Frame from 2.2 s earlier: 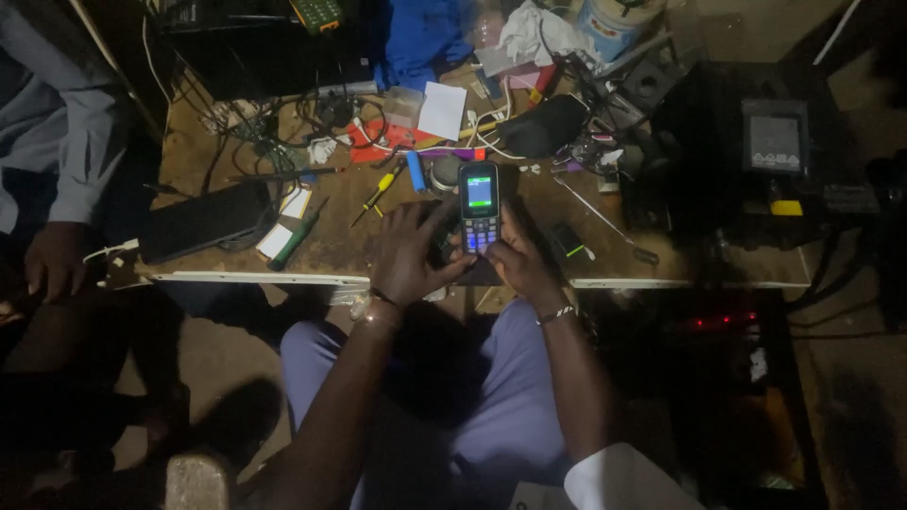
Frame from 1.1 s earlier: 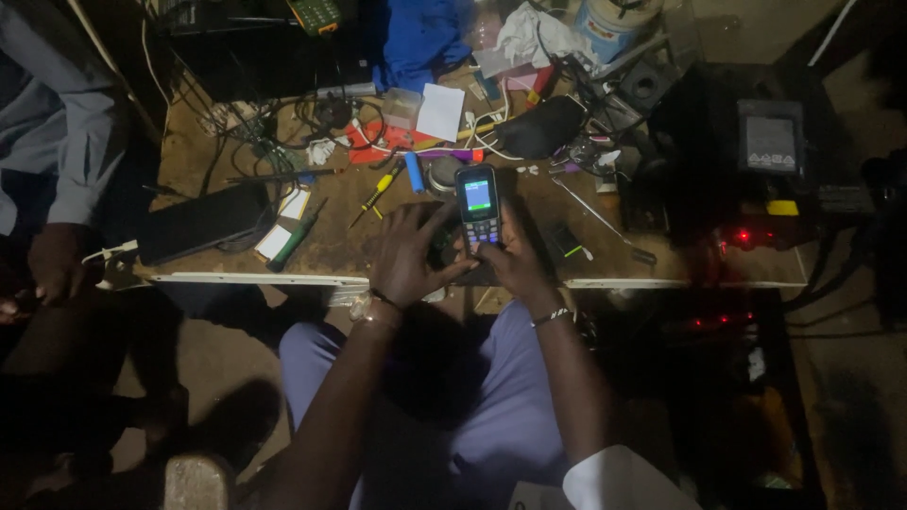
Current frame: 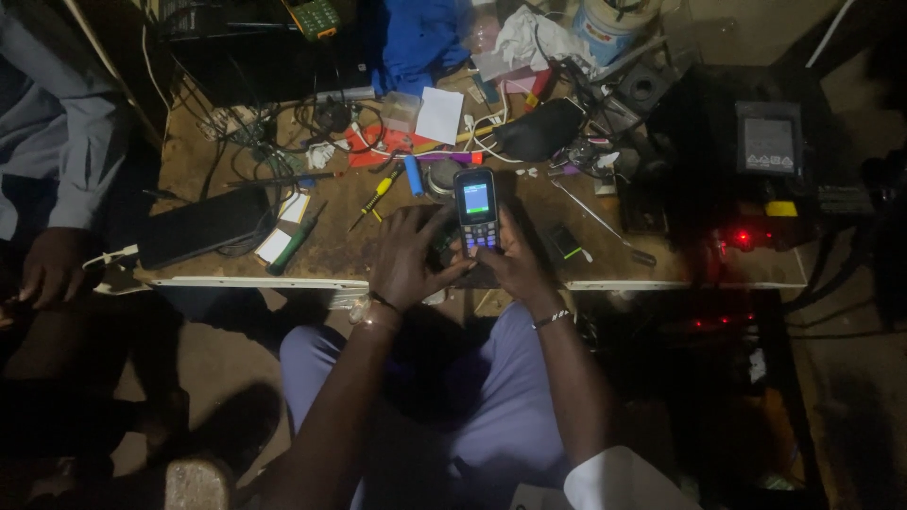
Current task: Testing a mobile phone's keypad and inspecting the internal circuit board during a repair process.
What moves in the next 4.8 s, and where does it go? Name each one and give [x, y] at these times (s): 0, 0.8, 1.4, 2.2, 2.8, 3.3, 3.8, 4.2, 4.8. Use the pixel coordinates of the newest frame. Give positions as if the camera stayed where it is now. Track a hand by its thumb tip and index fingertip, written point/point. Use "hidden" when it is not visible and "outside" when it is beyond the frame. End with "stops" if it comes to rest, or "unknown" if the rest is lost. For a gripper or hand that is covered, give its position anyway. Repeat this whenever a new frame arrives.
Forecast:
right hand: [464, 253]/[472, 205] [467, 248]/[469, 209] [463, 253]/[467, 211] [466, 235]/[464, 204] [458, 234]/[466, 225] [468, 242]/[480, 198] [464, 245]/[475, 200] [459, 245]/[468, 201] [465, 246]/[468, 206]

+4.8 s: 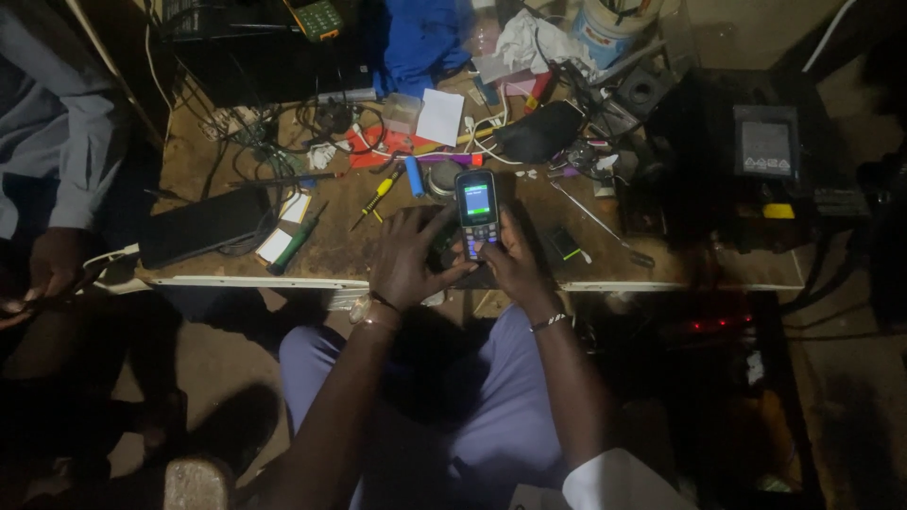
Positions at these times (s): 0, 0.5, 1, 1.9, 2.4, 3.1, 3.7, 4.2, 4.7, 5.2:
right hand: [466, 246]/[468, 207] [474, 249]/[482, 201] [468, 255]/[470, 217] [477, 251]/[476, 205] [481, 257]/[479, 204] [474, 245]/[478, 202] [463, 251]/[468, 215] [463, 249]/[468, 219] [468, 236]/[467, 209] [462, 240]/[459, 212]

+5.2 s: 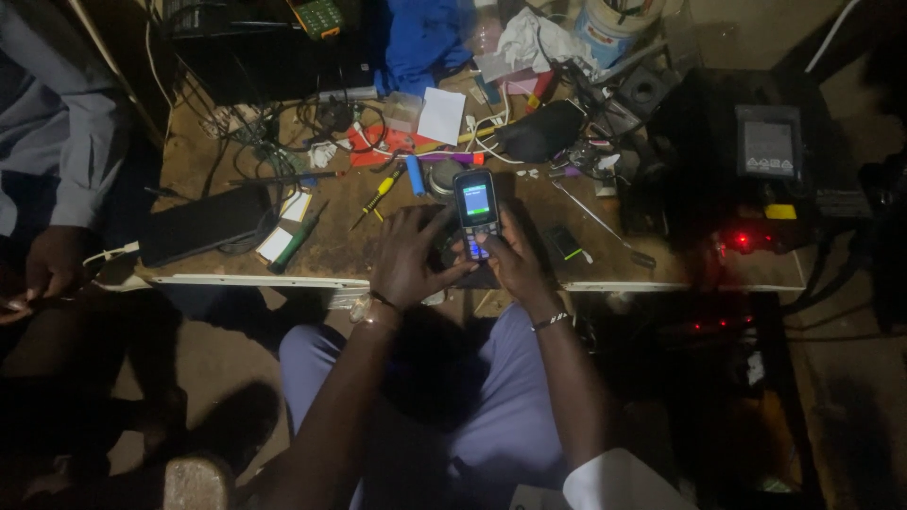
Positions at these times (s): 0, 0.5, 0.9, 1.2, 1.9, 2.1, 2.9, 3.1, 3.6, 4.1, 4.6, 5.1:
right hand: [462, 240]/[460, 212] [468, 235]/[464, 214] [466, 232]/[466, 214] [463, 231]/[464, 210] [476, 256]/[472, 204] [477, 252]/[479, 200] [475, 252]/[476, 203] [473, 255]/[471, 212] [467, 249]/[471, 215] [465, 246]/[469, 213] [482, 233]/[475, 205] [486, 228]/[475, 203]

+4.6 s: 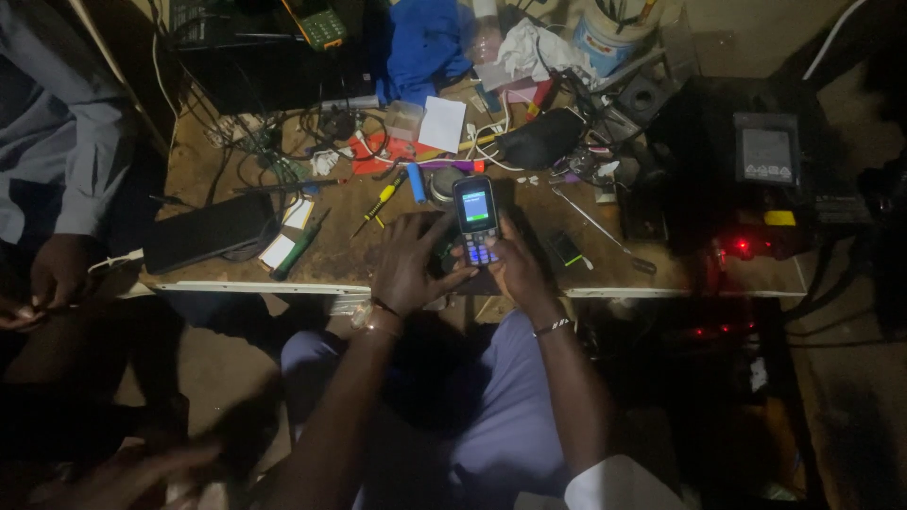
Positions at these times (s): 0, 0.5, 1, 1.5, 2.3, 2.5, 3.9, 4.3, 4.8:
left hand: [473, 277]/[459, 214] [474, 278]/[456, 217] [475, 278]/[461, 215] [476, 277]/[459, 214] [457, 235]/[461, 203] [457, 253]/[460, 215] [472, 245]/[466, 210] stops
right hand: [482, 240]/[475, 212] [486, 234]/[475, 209] [478, 244]/[481, 206] [474, 247]/[479, 205] [477, 238]/[488, 192] [473, 246]/[487, 191] [468, 268]/[482, 200] [472, 251]/[479, 203] [479, 244]/[478, 209]

